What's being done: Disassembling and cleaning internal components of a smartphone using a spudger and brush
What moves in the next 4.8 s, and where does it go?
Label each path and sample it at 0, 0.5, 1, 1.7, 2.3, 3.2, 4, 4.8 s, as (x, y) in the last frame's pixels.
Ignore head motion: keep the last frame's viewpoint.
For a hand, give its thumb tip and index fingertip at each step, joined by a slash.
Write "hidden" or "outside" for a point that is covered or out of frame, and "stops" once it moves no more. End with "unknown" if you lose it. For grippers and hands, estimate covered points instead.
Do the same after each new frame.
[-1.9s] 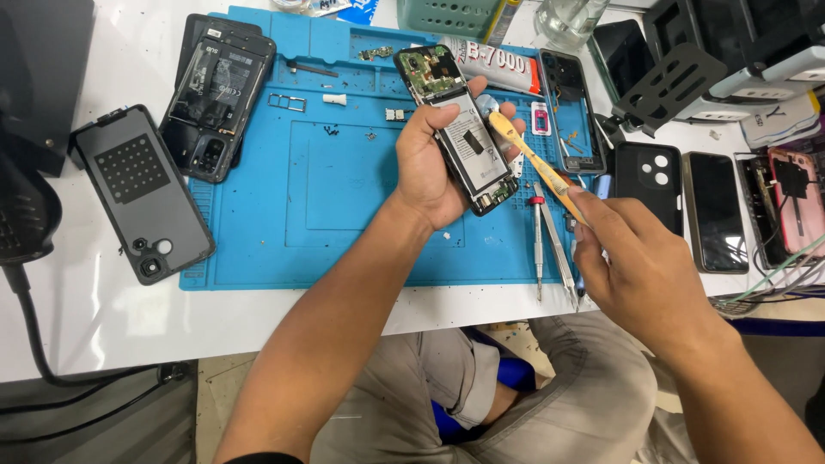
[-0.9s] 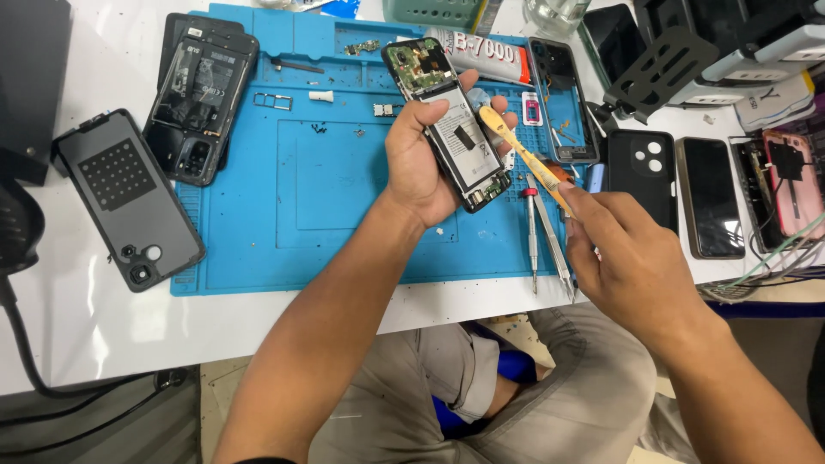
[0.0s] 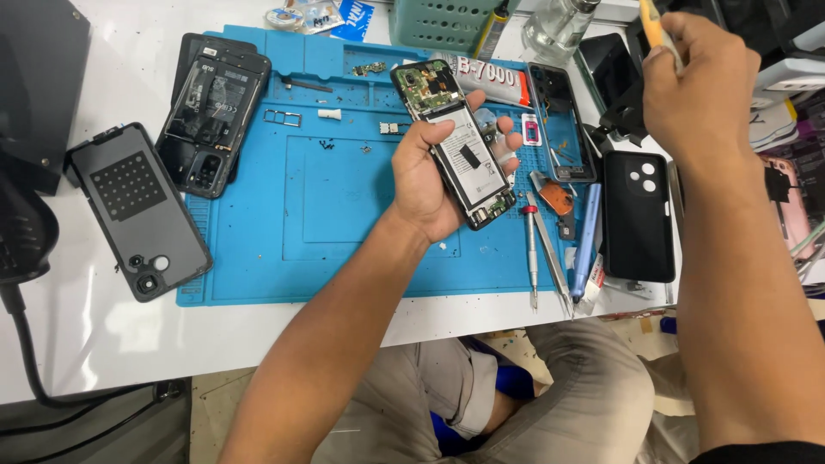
yellow-orange toothbrush: (657, 32) (640, 27) (664, 19) (582, 153) (536, 180) (547, 177) (560, 182) (551, 196)
right hand: (666, 51)/(652, 37) (659, 48)/(636, 36) (676, 39)/(658, 22) (608, 196)/(607, 155) (578, 223)/(561, 189) (586, 234)/(573, 200) (599, 238)/(589, 204) (590, 246)/(580, 213)

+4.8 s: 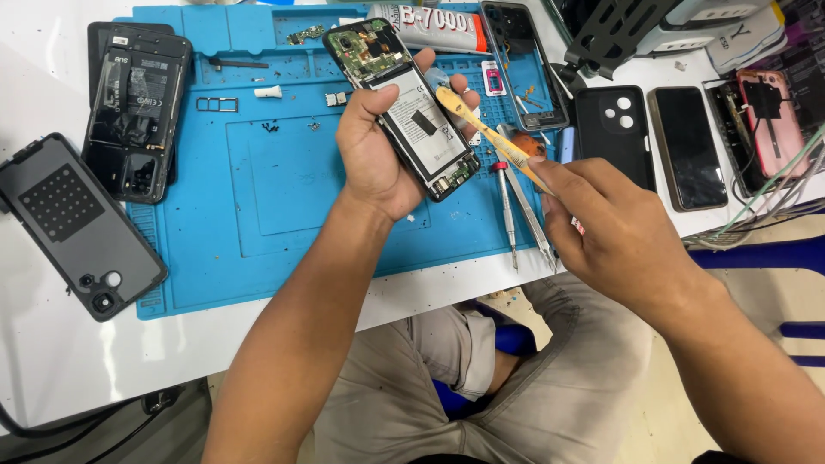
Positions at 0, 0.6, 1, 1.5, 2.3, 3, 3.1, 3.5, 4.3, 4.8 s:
opened smartphone with exposed white battery: (401, 110) (404, 107) (401, 100) (403, 97) (407, 98) (419, 105) (418, 105) (421, 104) (421, 98) (425, 113)
yellow-orange toothbrush: (505, 147) (553, 131) (637, 110) (705, 106) (639, 134) (517, 134) (518, 130) (520, 142) (613, 162) (545, 159)
left hand: (391, 92)/(431, 55) (386, 95)/(442, 50) (367, 89)/(450, 26) (367, 86)/(456, 22) (373, 86)/(458, 27) (394, 93)/(465, 43) (397, 94)/(466, 44) (396, 92)/(464, 44) (401, 90)/(465, 49) (414, 97)/(468, 65)
right hand: (554, 196)/(537, 161) (591, 196)/(593, 151) (669, 179)/(669, 141) (724, 175)/(699, 140) (671, 211)/(659, 164) (569, 200)/(559, 157) (573, 200)/(562, 159) (570, 206)/(557, 166) (632, 224)/(614, 186) (574, 236)/(581, 195)

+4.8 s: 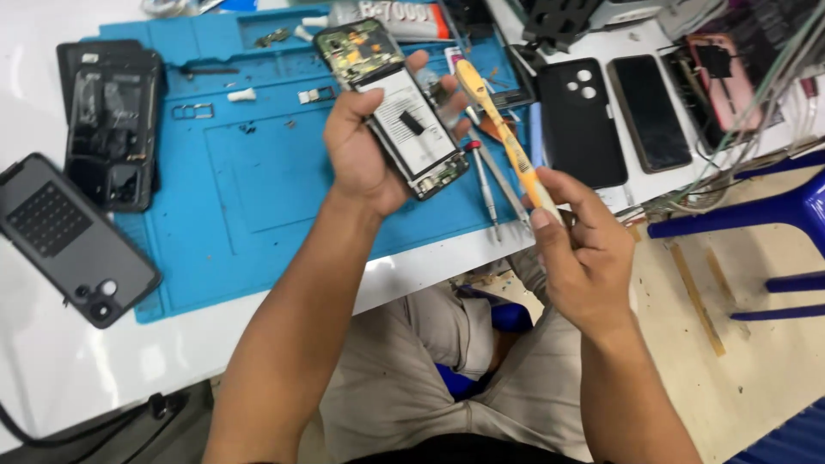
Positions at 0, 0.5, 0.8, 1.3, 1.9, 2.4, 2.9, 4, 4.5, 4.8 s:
opened smartphone with exposed white battery: (391, 110) (407, 117) (413, 115) (418, 114) (425, 113) (431, 120) (421, 116) (421, 113) (416, 125) (415, 125)
yellow-orange toothbrush: (508, 142) (486, 155) (483, 153) (503, 152) (501, 155) (503, 158) (503, 158) (508, 165) (512, 161) (507, 169)
left hand: (378, 95)/(427, 60) (396, 96)/(425, 67) (402, 90)/(430, 63) (402, 110)/(453, 76) (406, 109)/(452, 75) (409, 109)/(454, 87) (404, 109)/(448, 77) (406, 108)/(452, 76) (401, 109)/(441, 87) (403, 109)/(440, 86)
right hand: (542, 211)/(546, 173) (515, 209)/(518, 175) (515, 205)/(523, 173) (534, 210)/(539, 174) (531, 210)/(537, 175) (533, 212)/(536, 178) (534, 211)/(538, 180) (536, 215)/(538, 187) (541, 216)/(551, 189) (532, 219)/(539, 193)

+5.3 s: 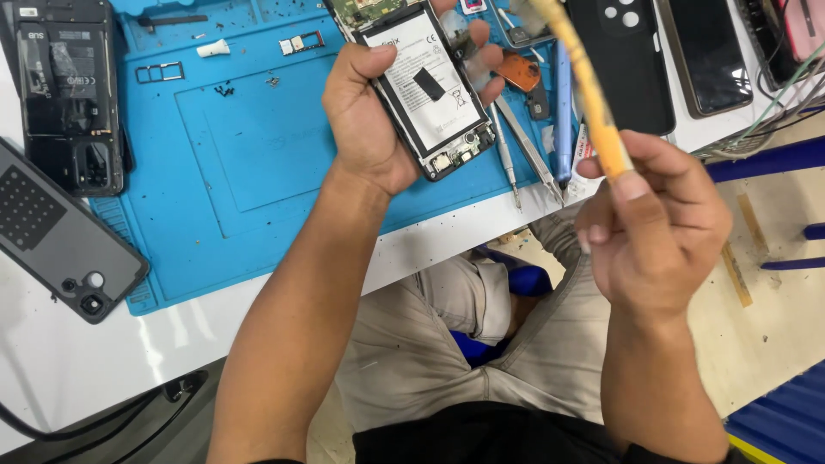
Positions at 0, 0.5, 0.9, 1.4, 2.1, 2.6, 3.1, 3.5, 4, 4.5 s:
opened smartphone with exposed white battery: (412, 71) (400, 66) (356, 52) (359, 55) (364, 63) (388, 62) (410, 75) stops
yellow-orange toothbrush: (594, 103) (650, 106) (635, 108) (625, 116) (623, 118) (597, 117) (524, 120) (508, 114) stops
left hand: (388, 59)/(450, 10) (363, 63)/outside (308, 42)/outside (311, 43)/outside (316, 49)/outside (363, 49)/outside (395, 53)/(450, 6) (395, 52)/(446, 11) stops
right hand: (624, 177)/(621, 139) (663, 183)/(647, 140) (652, 183)/(633, 141) (644, 184)/(625, 145) (644, 190)/(624, 153) (615, 194)/(618, 151) (568, 168)/(565, 135) (560, 167)/(551, 137) (552, 174)/(550, 145) (549, 175)/(563, 139)

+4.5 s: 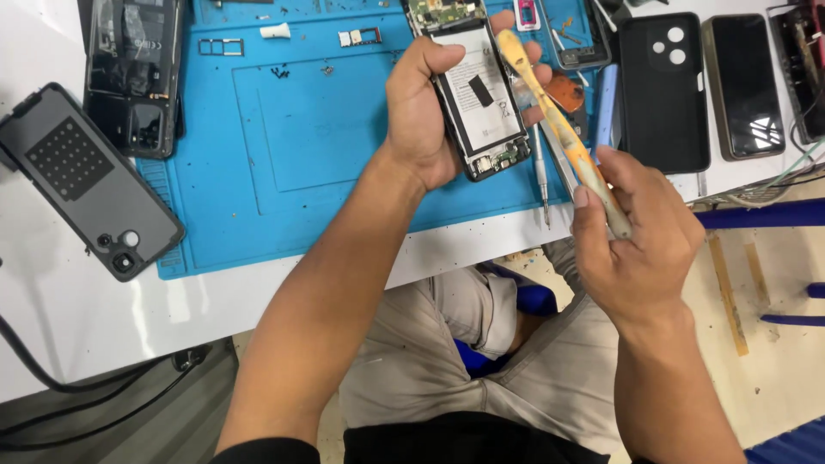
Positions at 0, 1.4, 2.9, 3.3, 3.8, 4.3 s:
opened smartphone with exposed white battery: (467, 77) (462, 70) (442, 60) stops
yellow-orange toothbrush: (563, 130) (674, 9) (599, 72) (561, 101) (557, 113) (559, 126)
left hand: (457, 55)/(512, 23) (437, 57)/(530, 6) (429, 39)/outside (436, 42)/outside (434, 42)/outside (428, 40)/outside
right hand: (591, 190)/(610, 157) (700, 70)/(699, 45) (647, 121)/(646, 86) (611, 149)/(601, 120) (611, 170)/(600, 140) (618, 188)/(608, 158)

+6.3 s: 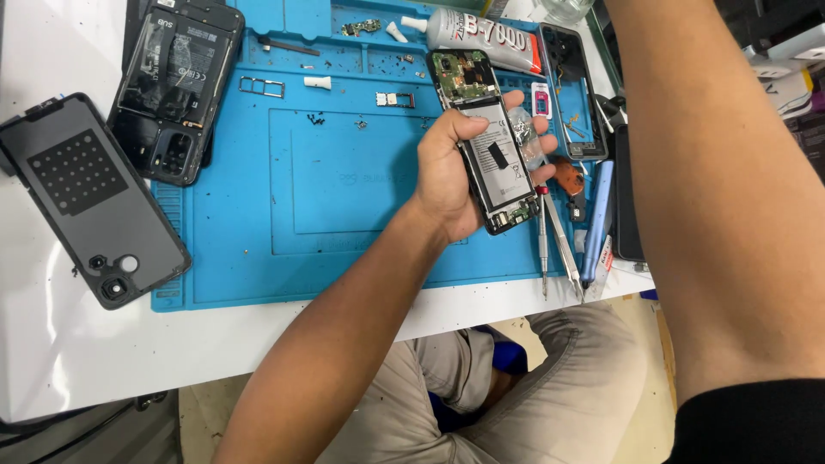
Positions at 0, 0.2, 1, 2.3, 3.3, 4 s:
opened smartphone with exposed white battery: (483, 140) (482, 134) (494, 139) (509, 141) (526, 164) (529, 172)
left hand: (480, 125)/(521, 96) (480, 119)/(518, 92) (486, 125)/(538, 93) (536, 134)/(528, 126) (542, 146)/(550, 150) (548, 151)/(549, 154)

